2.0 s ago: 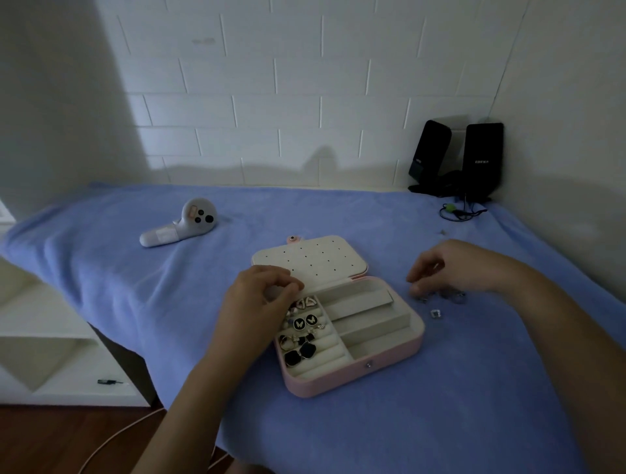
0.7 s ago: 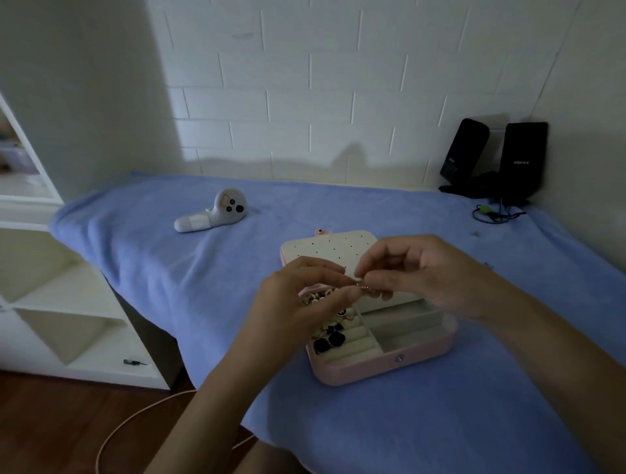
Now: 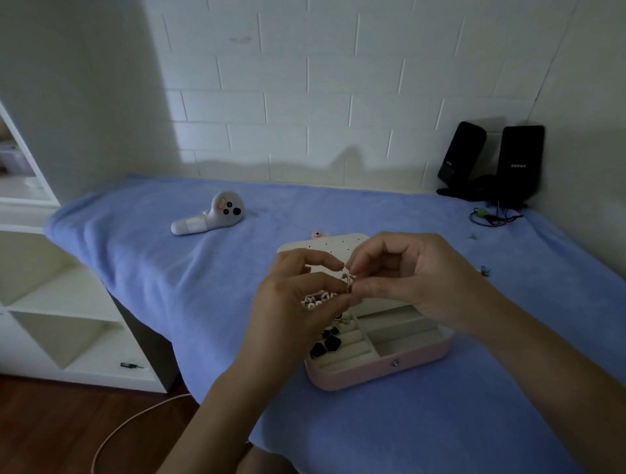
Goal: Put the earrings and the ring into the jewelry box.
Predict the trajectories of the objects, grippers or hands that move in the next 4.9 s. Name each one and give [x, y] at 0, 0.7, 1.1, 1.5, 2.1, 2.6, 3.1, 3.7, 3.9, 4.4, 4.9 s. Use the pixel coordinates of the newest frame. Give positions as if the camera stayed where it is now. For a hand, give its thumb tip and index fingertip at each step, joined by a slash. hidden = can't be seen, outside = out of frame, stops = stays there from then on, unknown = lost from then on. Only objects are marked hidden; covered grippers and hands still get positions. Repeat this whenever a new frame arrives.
gold band ring: [348, 280] [357, 296] [354, 325] [348, 330] [348, 334] [342, 334] [349, 333] [357, 331] [359, 334] stops
left hand: [363, 296]/[356, 294] [367, 309]/[362, 303] [329, 307]/[333, 303] [326, 312]/[333, 304] [330, 320]/[336, 305] [330, 321]/[337, 305] [333, 318]/[331, 301] [360, 335]/[356, 328] [365, 337]/[357, 329] [366, 342]/[358, 336] [366, 314]/[357, 323]
right hand: [354, 291]/[352, 273] [354, 313]/[349, 298] [347, 343]/[341, 329] [340, 345]/[335, 333] [339, 347]/[334, 335] [329, 346]/[330, 331] [334, 343]/[330, 328] [355, 327]/[352, 326] [353, 328]/[351, 326] [474, 274]/[474, 277] [480, 314]/[485, 305]

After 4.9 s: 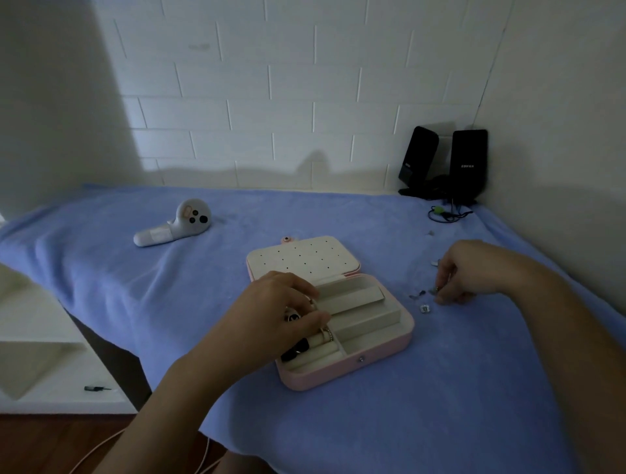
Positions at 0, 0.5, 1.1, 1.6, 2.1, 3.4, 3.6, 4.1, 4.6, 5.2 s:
gold ring with yellow stone: [435, 292] [402, 261] [353, 281] [335, 290] [339, 295] stops
ring with light blue charm: [433, 264] [433, 264] [433, 264] [433, 264] hidden [434, 266] [404, 252] [351, 266] [342, 258] [355, 261]
ring with dark stone: [439, 265] [439, 265] [439, 265] [439, 265] [439, 265] hidden hidden [354, 262] [366, 252] [398, 274]
left hand: [331, 312]/[325, 322] [332, 301]/[329, 305] [350, 289]/[351, 285] [315, 283]/[320, 285] [335, 300]/[318, 297] [333, 281]/[325, 288] [330, 280]/[327, 286] [364, 275]/[361, 262] [351, 262]/[349, 249] [344, 259]/[359, 260]
right hand: [437, 303]/[441, 295] [407, 274]/[400, 267] [366, 301]/[358, 288] [334, 288]/[332, 283] [350, 299]/[344, 292] [434, 265]/[441, 269] [409, 252]/[406, 246] [356, 267]/[347, 254] [366, 265]/[356, 247] [399, 275]/[392, 273]

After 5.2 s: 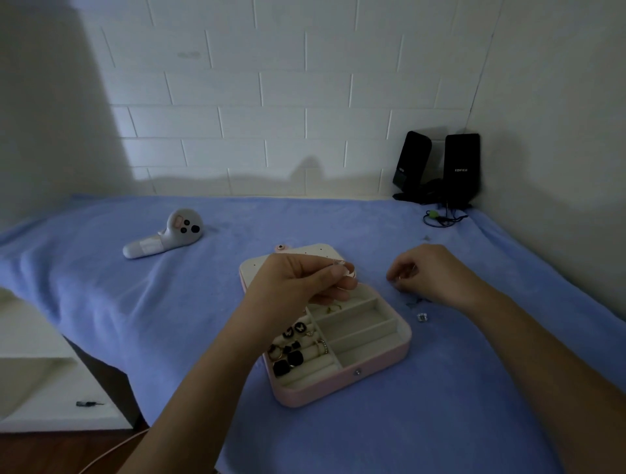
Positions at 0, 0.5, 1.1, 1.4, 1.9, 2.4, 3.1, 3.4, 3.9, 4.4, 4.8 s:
ring with light blue charm: [349, 271] [335, 277] [312, 312] [302, 347] [292, 354] [297, 351] [304, 352] [304, 353] [300, 351] [306, 352] hidden
left hand: [339, 268]/[353, 270] [330, 278]/[343, 290] [276, 300]/[286, 298] [280, 335]/[290, 321] [284, 345]/[298, 337] [284, 346]/[297, 336] [283, 344]/[298, 330] [282, 345]/[300, 334] [284, 344]/[299, 337] [287, 342]/[299, 336] [289, 341]/[302, 334]
right hand: [396, 282]/[388, 280] [337, 274]/[324, 261] [317, 311]/[310, 304] [303, 351]/[298, 343] [294, 349]/[292, 353] [290, 342]/[294, 339] [291, 336]/[299, 343] [293, 341]/[300, 343] [295, 348]/[301, 347] [308, 358]/[312, 360] [305, 353]/[315, 358]

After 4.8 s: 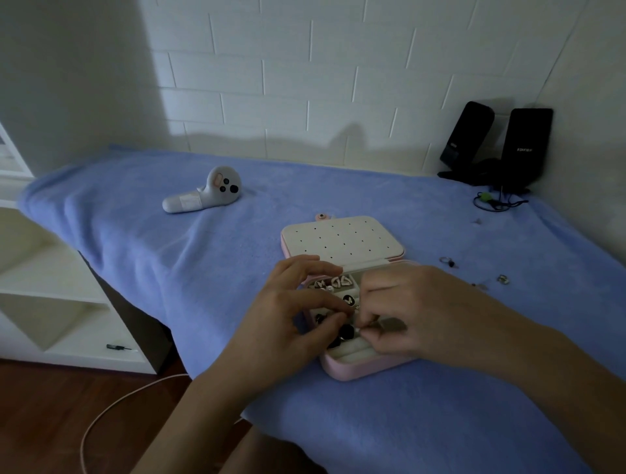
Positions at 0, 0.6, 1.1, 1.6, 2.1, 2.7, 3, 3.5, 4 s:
square gold earring: hidden [482, 304] [478, 305] hidden hidden [373, 289] [362, 268] [368, 249] [376, 243]
left hand: [343, 313]/[354, 307] [353, 317]/[367, 312] [367, 313]/[369, 313] [335, 284]/[343, 286] [350, 282]/[350, 276] [375, 293]/[370, 287] [362, 277]/[358, 280] [361, 256]/[366, 264] [375, 246]/[375, 243]
right hand: [359, 326]/[368, 333] [418, 269]/[414, 267] [473, 316]/[469, 301] [458, 277]/[456, 270] [377, 278]/[365, 279] [367, 280]/[364, 284] [365, 299]/[342, 263] [365, 287]/[368, 258] [382, 248]/[371, 237]

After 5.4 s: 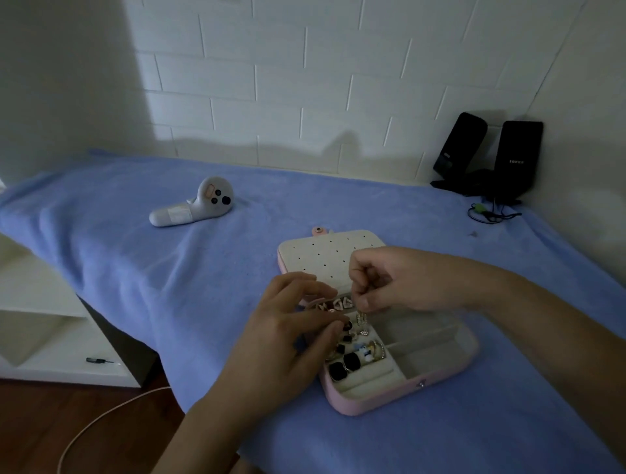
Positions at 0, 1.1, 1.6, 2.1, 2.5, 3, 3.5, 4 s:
square gold earring: [363, 327] [363, 369] [393, 376] [395, 380] [396, 377] [395, 377] [384, 384] [355, 392]
left hand: [339, 318]/[347, 315] [327, 323]/[339, 317] [354, 360]/[364, 355] [352, 362]/[362, 358] [352, 360]/[361, 353] [336, 346]/[352, 339] [340, 351]/[352, 346] [330, 357]/[332, 352]
right hand: [355, 307]/[362, 292] [360, 351]/[386, 322] [390, 354]/[413, 331] [388, 356]/[401, 333] [391, 363]/[411, 344] [390, 356]/[422, 330] [378, 370]/[403, 346] [350, 368]/[374, 341]

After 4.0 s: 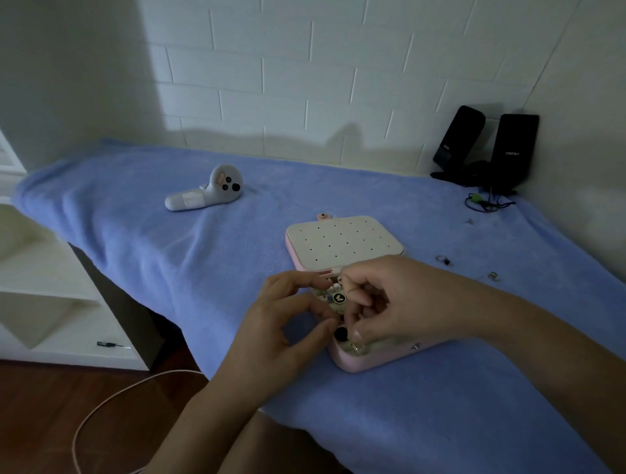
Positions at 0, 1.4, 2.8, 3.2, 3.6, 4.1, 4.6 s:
square gold earring: [357, 348] [370, 346] [375, 342] stops
small stud earring: hidden [466, 284] [466, 284] [456, 286] [457, 275] [389, 327] [380, 335]
left hand: [335, 319]/[336, 318] [340, 323]/[357, 318] [367, 328]/[373, 325] [364, 324]/[377, 315] [357, 317]/[370, 306] [362, 322]/[370, 318] [360, 320]/[368, 318]
right hand: [353, 330]/[374, 304] [371, 326]/[397, 312] [465, 280]/[457, 273] [452, 292]/[447, 287] [456, 278]/[454, 275] [387, 334]/[387, 333] [383, 338]/[386, 344]

